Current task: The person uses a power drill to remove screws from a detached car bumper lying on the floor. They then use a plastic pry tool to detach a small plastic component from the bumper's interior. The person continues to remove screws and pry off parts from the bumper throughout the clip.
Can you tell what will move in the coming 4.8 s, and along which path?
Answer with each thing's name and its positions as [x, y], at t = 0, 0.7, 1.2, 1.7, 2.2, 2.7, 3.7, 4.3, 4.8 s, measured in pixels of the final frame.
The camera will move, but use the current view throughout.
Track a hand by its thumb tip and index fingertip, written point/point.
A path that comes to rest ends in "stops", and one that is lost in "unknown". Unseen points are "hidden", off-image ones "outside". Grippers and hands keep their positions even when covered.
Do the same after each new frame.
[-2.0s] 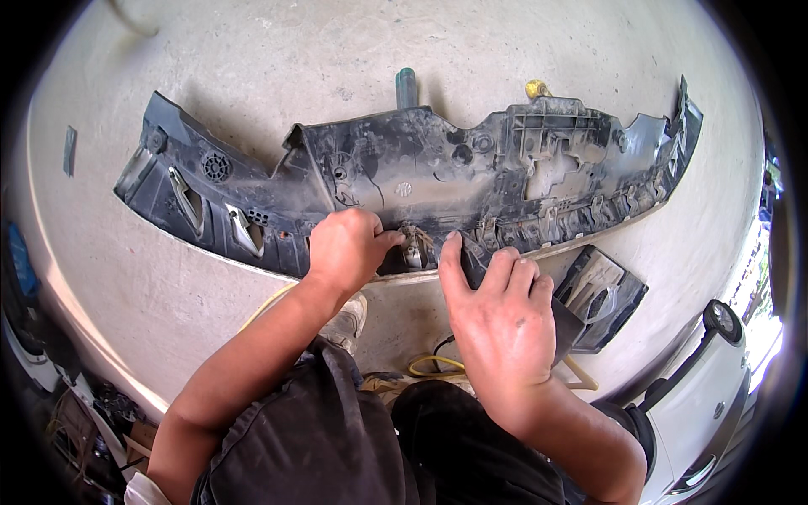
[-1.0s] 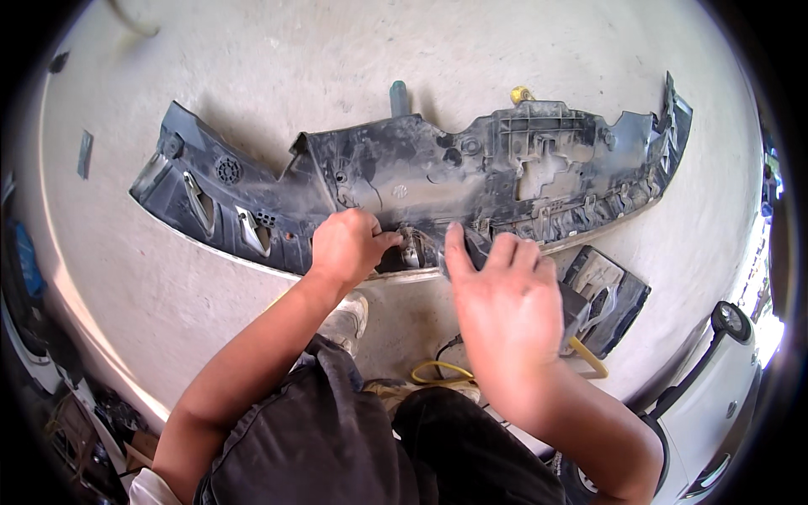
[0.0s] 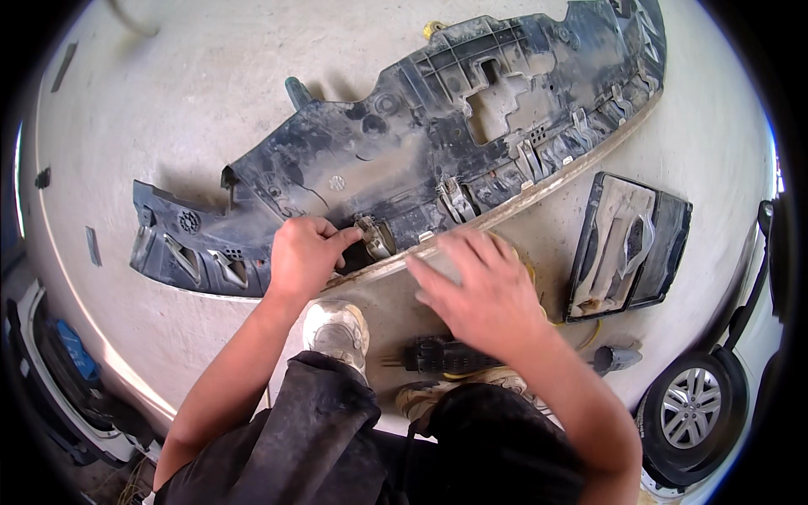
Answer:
right hand: [430, 302]/[416, 267] [408, 259]/[395, 219] [411, 249]/[390, 218] [421, 210]/[434, 209] [386, 217]/[412, 211] [394, 216]/[409, 216] [361, 256]/[383, 221] [395, 281]/[404, 279] [395, 254]/[407, 247]

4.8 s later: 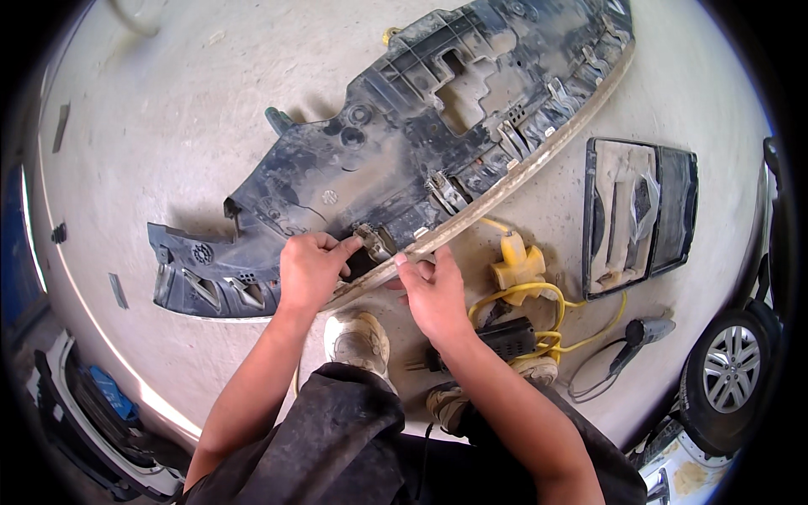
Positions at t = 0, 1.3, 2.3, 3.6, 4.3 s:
left hand: [356, 241]/[343, 261] [351, 250]/[337, 259] [347, 242]/[326, 253] [248, 311]/[230, 306] [319, 292]/[315, 288]
right hand: [398, 257]/[411, 249] [400, 256]/[414, 250] [389, 263]/[413, 255] [669, 168]/[673, 163] [604, 169]/[597, 169]

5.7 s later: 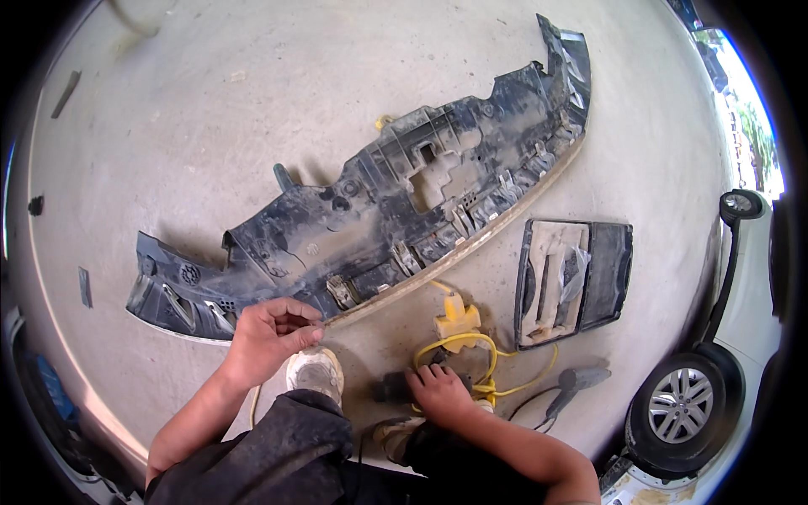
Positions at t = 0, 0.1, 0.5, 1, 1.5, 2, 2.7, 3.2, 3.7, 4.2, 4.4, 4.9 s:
black hot stapler gun with two metal prongs: [401, 386] [401, 389] [404, 381] [408, 384] [407, 382] [408, 382] [406, 381] [380, 363] [343, 327] [308, 294] [281, 318] [276, 337]
small metal wire staple: [323, 324] [322, 326] [333, 348] [338, 365] [338, 366] [340, 367] [341, 365] [336, 303] [379, 251] [360, 230] [333, 264] [319, 293]
left hand: [317, 330]/[316, 319] [314, 336]/[314, 322] [323, 357]/[327, 335] [327, 376]/[330, 356] [329, 381]/[330, 360] [330, 379]/[335, 361] [329, 377]/[337, 360] [349, 383]/[332, 281] [338, 404]/[317, 290] [296, 337]/[289, 247] [279, 361]/[269, 291] [285, 368]/[260, 322]
right hand: [420, 398]/[410, 372] [417, 407]/[412, 375] [396, 417]/[418, 352] [410, 409]/[412, 344] [412, 406]/[413, 342] [413, 408]/[413, 341] [412, 407]/[411, 340] [363, 398]/[396, 334] [308, 338]/[336, 320] [286, 294]/[294, 293] [293, 320]/[288, 325] [303, 356]/[315, 349]

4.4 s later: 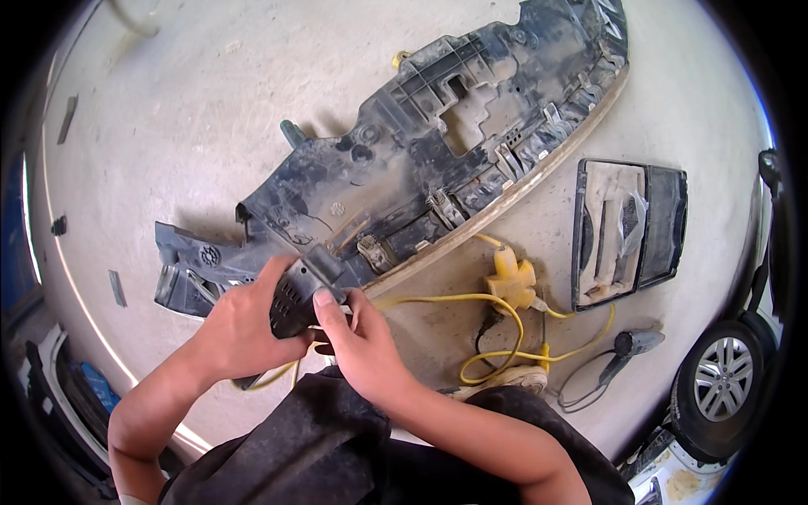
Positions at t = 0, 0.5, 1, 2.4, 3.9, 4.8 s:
black hot stapler gun with two metal prongs: [300, 293] [302, 314] [308, 310] [322, 305] [344, 301] [350, 299]
small metal wire staple: [362, 223] [351, 258] [358, 265] [357, 251] hidden hidden
left hand: [307, 340]/[291, 262] [317, 345]/[288, 296] [318, 342]/[287, 291] [333, 334]/[293, 293] [347, 331]/[308, 297] [353, 327]/[315, 301]
right hand: [318, 292]/[319, 297] [335, 331]/[351, 321] [386, 276]/[387, 234] [408, 264]/[398, 253] [396, 265]/[395, 263] [399, 264]/[398, 264]

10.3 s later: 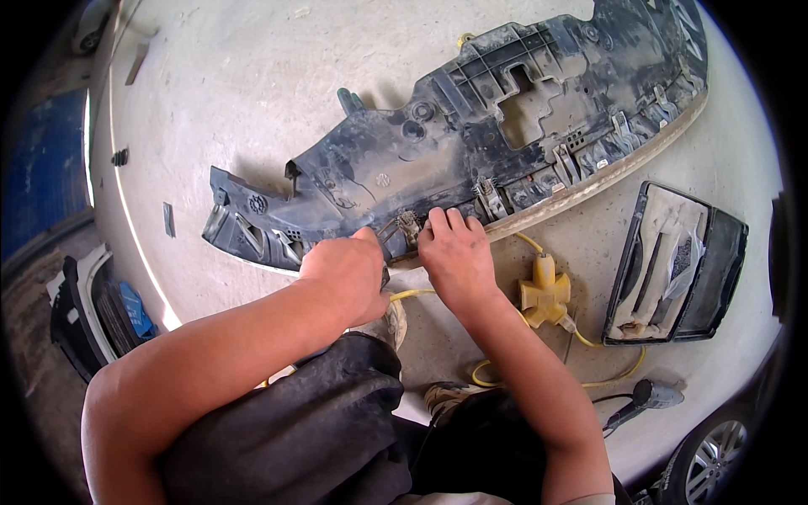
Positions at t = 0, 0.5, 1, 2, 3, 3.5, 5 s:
black hot stapler gun with two metal prongs: [383, 270] [384, 270] [384, 270] [383, 271] [382, 272] [383, 272] [331, 288]
left hand: [379, 297]/[348, 259] [382, 297]/[349, 260] [380, 299]/[349, 259] [376, 299]/[347, 260] [376, 298]/[347, 259] [376, 296]/[348, 257] [333, 320]/[310, 266]

